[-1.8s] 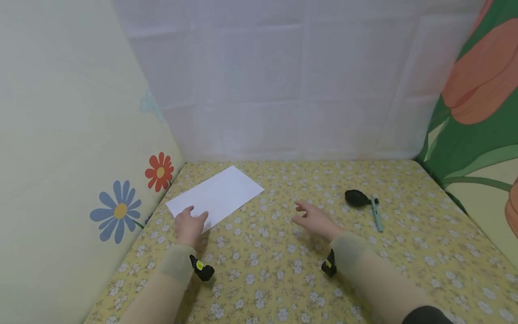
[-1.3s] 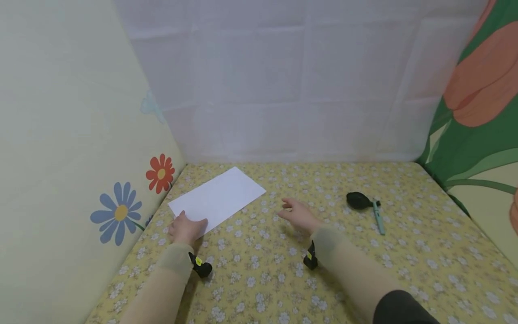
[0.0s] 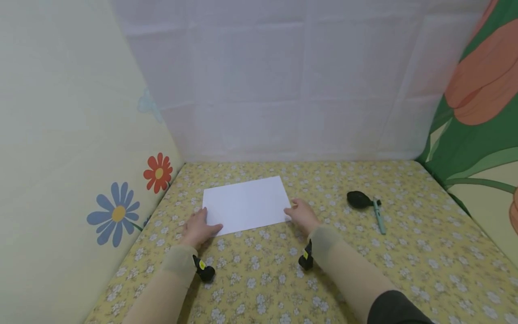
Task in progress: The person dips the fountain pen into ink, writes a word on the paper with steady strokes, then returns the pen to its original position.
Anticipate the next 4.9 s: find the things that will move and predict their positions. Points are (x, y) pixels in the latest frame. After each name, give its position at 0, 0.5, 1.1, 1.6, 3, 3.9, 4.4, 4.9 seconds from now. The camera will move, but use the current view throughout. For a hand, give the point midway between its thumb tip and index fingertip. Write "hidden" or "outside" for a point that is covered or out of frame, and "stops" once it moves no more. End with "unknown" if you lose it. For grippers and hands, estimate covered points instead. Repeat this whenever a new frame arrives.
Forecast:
white sheet of paper: (247, 205) (248, 206) (259, 210) (272, 212) (296, 217) (301, 218) stops
left hand: (204, 216) (205, 216) (216, 218) (229, 221) (252, 225) (261, 229) unknown
right hand: (280, 205) (283, 203) (293, 209) (305, 214) (330, 222) (336, 224) (337, 225) (355, 219)

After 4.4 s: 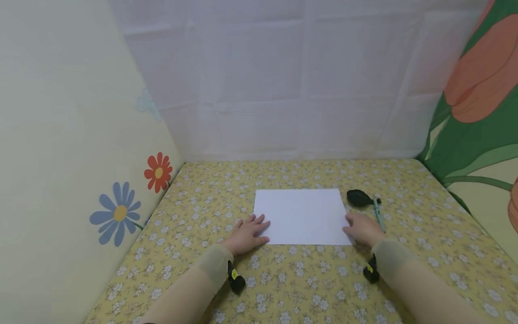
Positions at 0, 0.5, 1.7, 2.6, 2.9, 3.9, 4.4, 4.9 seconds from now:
teal fountain pen: (379, 213) (379, 213) (379, 212) (374, 202) (374, 202) (370, 200) stops
right hand: (337, 224) (354, 217) (369, 220) (365, 203) (365, 205) (360, 198) (356, 195) (357, 194)

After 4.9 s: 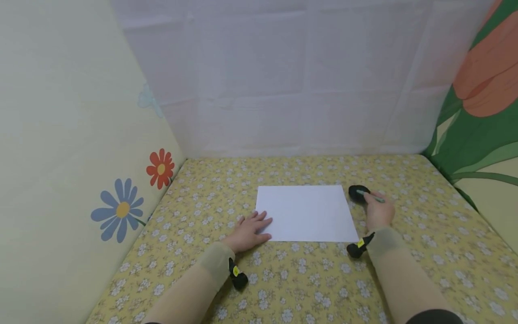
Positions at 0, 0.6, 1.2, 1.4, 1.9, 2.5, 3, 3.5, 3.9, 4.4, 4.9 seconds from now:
teal fountain pen: (372, 196) (374, 197) (345, 202) (337, 204) (324, 203) (313, 201) (311, 204) stops
right hand: (360, 191) (361, 191) (331, 198) (324, 201) (308, 198) (292, 200) (291, 203) (288, 207) stops

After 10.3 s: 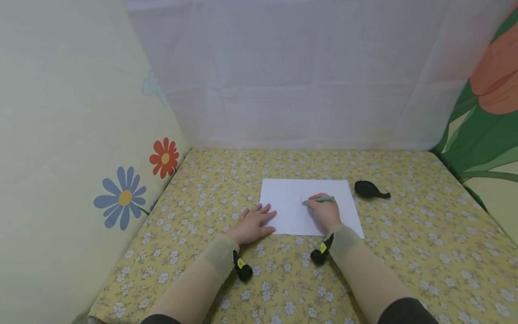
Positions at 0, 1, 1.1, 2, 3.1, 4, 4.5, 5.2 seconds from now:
right hand: (299, 202) (297, 207) (297, 208) (295, 212) (296, 206) (301, 203) stops

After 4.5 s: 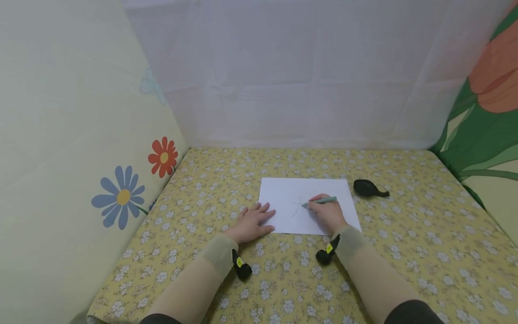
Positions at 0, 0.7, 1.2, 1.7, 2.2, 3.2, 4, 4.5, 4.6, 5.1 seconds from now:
teal fountain pen: (320, 202) (322, 203) (324, 205) (326, 206) (327, 207) (330, 208) (333, 207) (333, 206) (333, 205) (335, 202)
right hand: (299, 203) (302, 206) (304, 207) (305, 208) (307, 210) (310, 212) (311, 209) (312, 207) (312, 206) (315, 202)

